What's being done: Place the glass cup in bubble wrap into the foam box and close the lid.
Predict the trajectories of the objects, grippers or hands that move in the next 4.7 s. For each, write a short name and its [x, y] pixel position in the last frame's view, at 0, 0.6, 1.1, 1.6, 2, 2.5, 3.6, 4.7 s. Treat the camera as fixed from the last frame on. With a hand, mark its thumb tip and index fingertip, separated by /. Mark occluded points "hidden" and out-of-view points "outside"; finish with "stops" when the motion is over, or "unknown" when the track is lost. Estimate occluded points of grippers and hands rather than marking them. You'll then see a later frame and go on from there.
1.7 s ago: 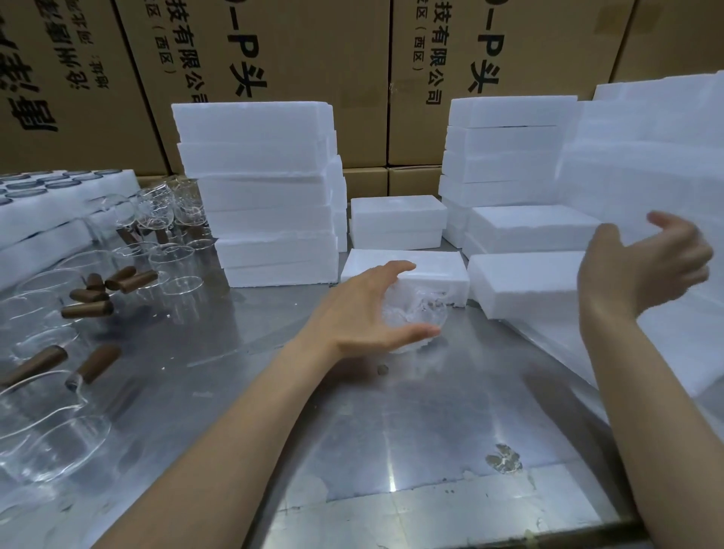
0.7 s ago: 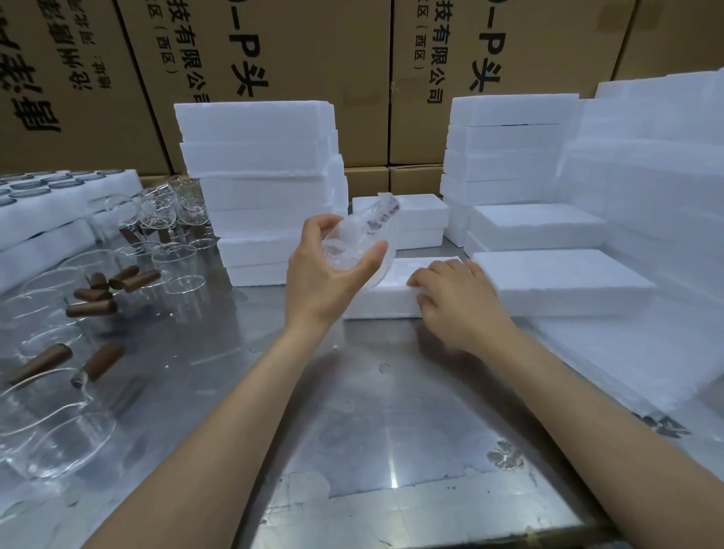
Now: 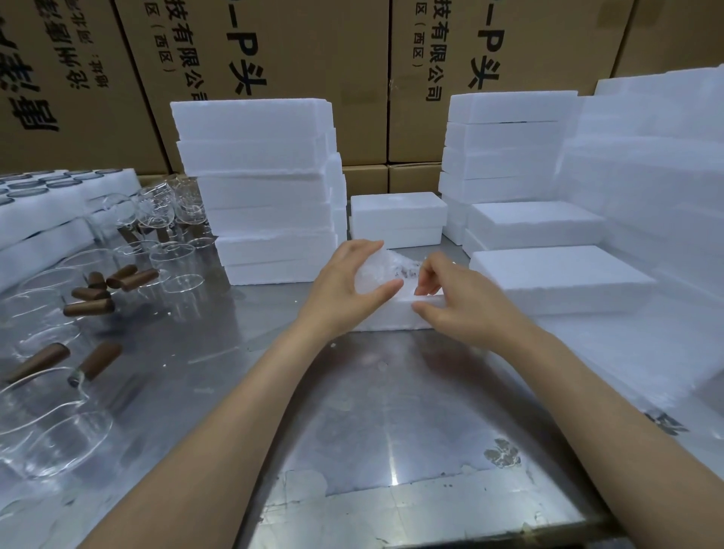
white foam box base: [405, 308] [397, 295] [397, 295] [397, 295] [397, 295] [397, 295] [398, 307] [415, 301]
white foam box lid: [560, 278] [560, 278] [541, 278] [527, 222] [406, 237] [406, 254] [395, 261] [410, 255]
left hand: [398, 279]/[381, 239] [390, 265]/[373, 233] [488, 319]/[487, 274] [491, 300]/[473, 242] [340, 225]/[364, 225] [346, 242]/[358, 240] [343, 252]/[335, 230] [374, 247]/[368, 254]
right hand: [415, 301]/[421, 285] [447, 250]/[442, 235] [576, 252]/[624, 257] [605, 202]/[619, 202] [478, 225]/[472, 216] [462, 242]/[464, 234] [445, 243]/[450, 230] [460, 245]/[462, 242]

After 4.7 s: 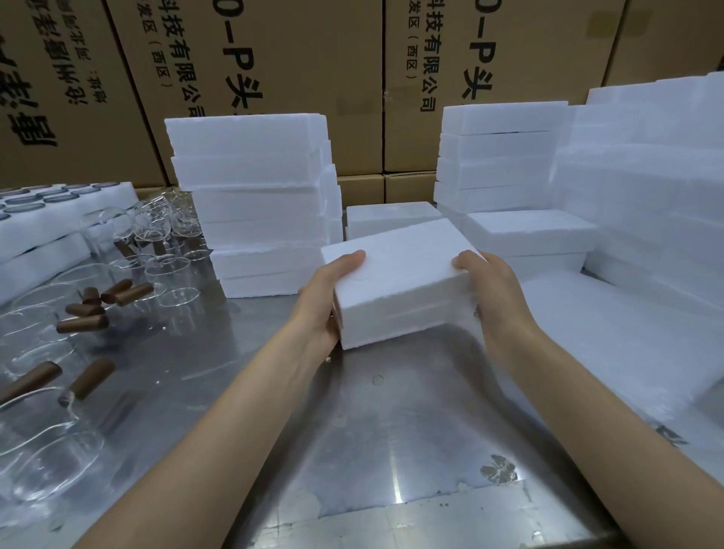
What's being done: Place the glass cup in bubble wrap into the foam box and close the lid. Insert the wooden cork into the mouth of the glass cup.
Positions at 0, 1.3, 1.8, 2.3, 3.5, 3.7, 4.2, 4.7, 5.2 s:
white foam box base: [407, 316] [521, 195] [523, 202] [524, 208] [538, 209] stops
white foam box lid: [402, 269] [529, 160] [530, 167] [531, 173] [537, 173] stops
glass cup with wooden handle: [43, 445] [43, 445] [43, 445] [43, 445] [43, 445] hidden hidden hidden [372, 295]
left hand: [367, 259]/[363, 266] [373, 258]/[351, 248] [371, 259]/[351, 248] [370, 257]/[349, 249] [287, 329]/[256, 303] [177, 364]/[125, 340] [205, 355]/[229, 326] [388, 308]/[403, 257] [405, 306]/[364, 251]
right hand: [454, 257]/[456, 253] [532, 148]/[535, 179] unknown

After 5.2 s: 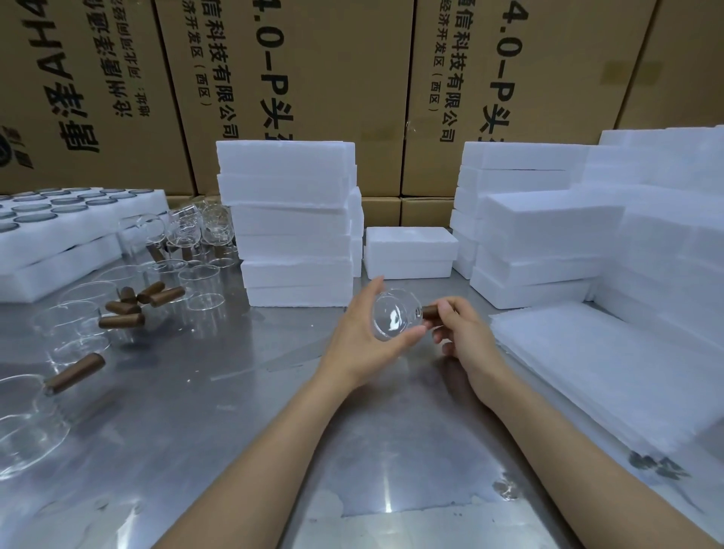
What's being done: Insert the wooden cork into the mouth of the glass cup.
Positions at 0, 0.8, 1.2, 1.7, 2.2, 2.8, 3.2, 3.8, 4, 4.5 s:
glass cup with wooden handle: [397, 314] [392, 322] [415, 313] [404, 319] [417, 313] [399, 310] [400, 312] [426, 309] [427, 308] [397, 319]
left hand: [424, 325]/[387, 271] [399, 280]/[408, 288] [408, 303]/[415, 276] [431, 324]/[411, 293] [440, 336]/[422, 284] [383, 266]/[397, 285] [429, 302]/[421, 286] [413, 302]/[416, 272] [427, 322]/[420, 269] [424, 299]/[406, 288]
right hand: [439, 302]/[425, 308] [426, 303]/[434, 320] [450, 304]/[452, 315] [441, 306]/[447, 319] [454, 308]/[453, 313] [430, 294]/[436, 319] [424, 301]/[429, 325] [442, 299]/[445, 319] [440, 300]/[444, 319] [420, 305]/[422, 324]

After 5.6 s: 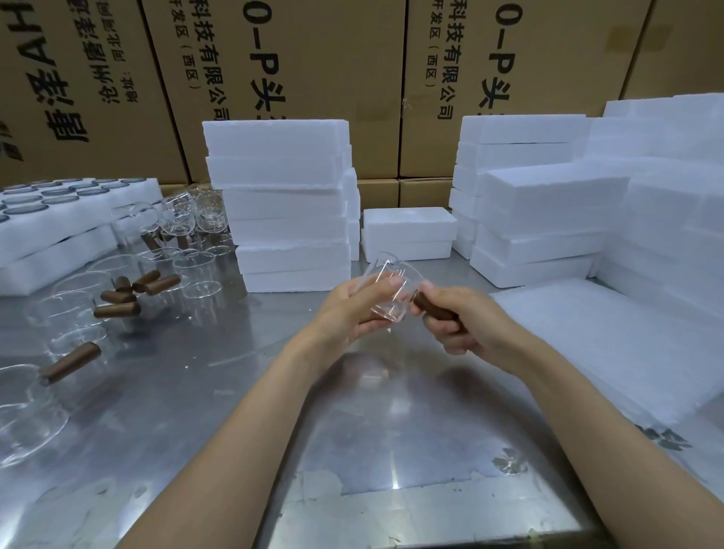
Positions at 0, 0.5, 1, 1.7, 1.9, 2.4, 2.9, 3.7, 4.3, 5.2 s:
glass cup with wooden handle: [391, 286] [394, 274] [392, 273] [399, 276] [407, 277] [421, 261] [417, 271] [417, 266] [426, 255] [423, 251]
left hand: [408, 279]/[417, 280] [401, 275]/[402, 252] [403, 275]/[391, 246] [407, 296]/[391, 237] [406, 296]/[396, 232] [416, 288]/[395, 240] [405, 293]/[402, 235] [403, 289]/[393, 227] [432, 291]/[387, 227] [423, 274]/[378, 234]
right hand: [419, 277]/[413, 314] [446, 263]/[465, 300] [439, 260]/[428, 265] [437, 260]/[424, 270] [406, 285]/[402, 288] [439, 260]/[393, 289] [407, 281]/[426, 269] [410, 275]/[431, 264] [451, 253]/[419, 287] [435, 256]/[416, 266]

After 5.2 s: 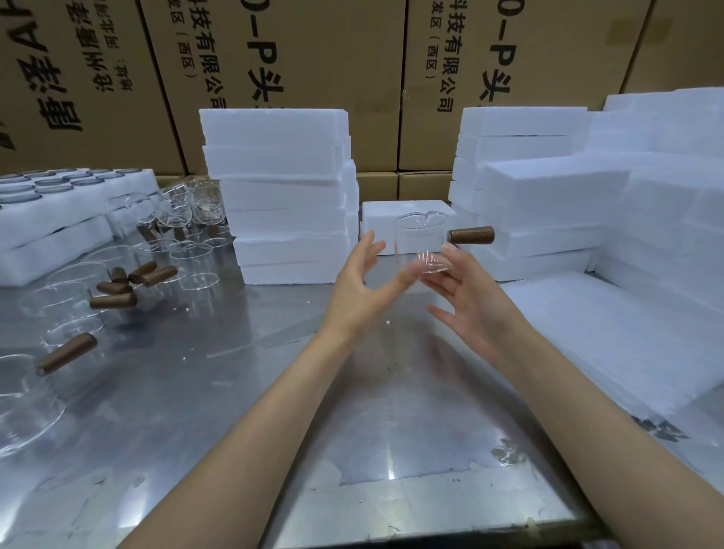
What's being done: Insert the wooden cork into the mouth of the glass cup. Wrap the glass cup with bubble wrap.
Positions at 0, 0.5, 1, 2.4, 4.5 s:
glass cup with wooden handle: [424, 242] [403, 258] [409, 290] [414, 299] [414, 299]
bubble wrap bag: hidden hidden hidden [542, 208] [331, 272]
left hand: [424, 266]/[378, 226] [404, 269]/[394, 253] [408, 305]/[400, 275] [399, 249]/[395, 249] [313, 204]/[342, 209]
right hand: [435, 248]/[416, 258] [440, 245]/[422, 254] [468, 266]/[462, 269] [519, 224]/[522, 224] [370, 298]/[379, 343]

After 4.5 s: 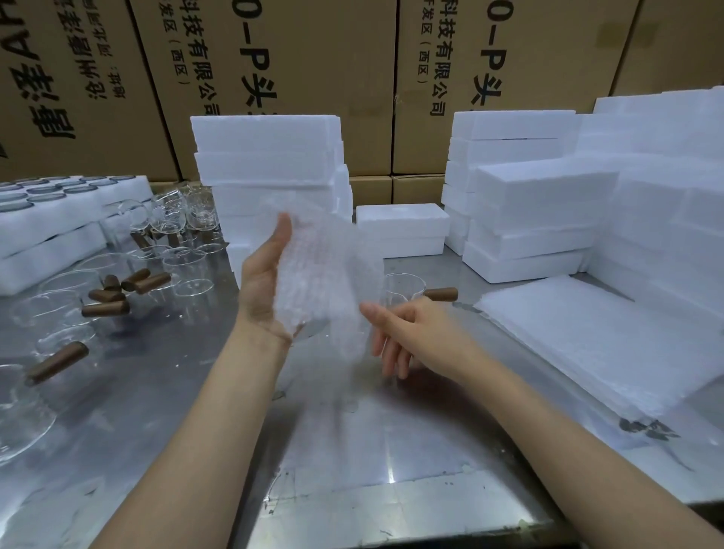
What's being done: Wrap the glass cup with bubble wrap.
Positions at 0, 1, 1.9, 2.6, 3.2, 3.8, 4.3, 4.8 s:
glass cup with wooden handle: [403, 294] [403, 294] [419, 296] [395, 281] [389, 284] [384, 287] [393, 257] [401, 271]
bubble wrap bag: [322, 277] [405, 247] [379, 262] [383, 295] [346, 277] [408, 297] [423, 288] [426, 285]
left hand: [303, 210]/[332, 214] [426, 293]/[411, 264] [342, 263]/[353, 265] [362, 300]/[379, 270] [418, 286]/[444, 239] [297, 237]/[333, 231] [348, 250]/[409, 274] [359, 272]/[346, 212]
right hand: [361, 303]/[373, 347] [426, 246]/[422, 269] [458, 264]/[451, 281] [438, 262]/[427, 269] [408, 281]/[406, 284] [417, 278]/[414, 279] [427, 271]/[419, 268] [444, 274]/[431, 267]

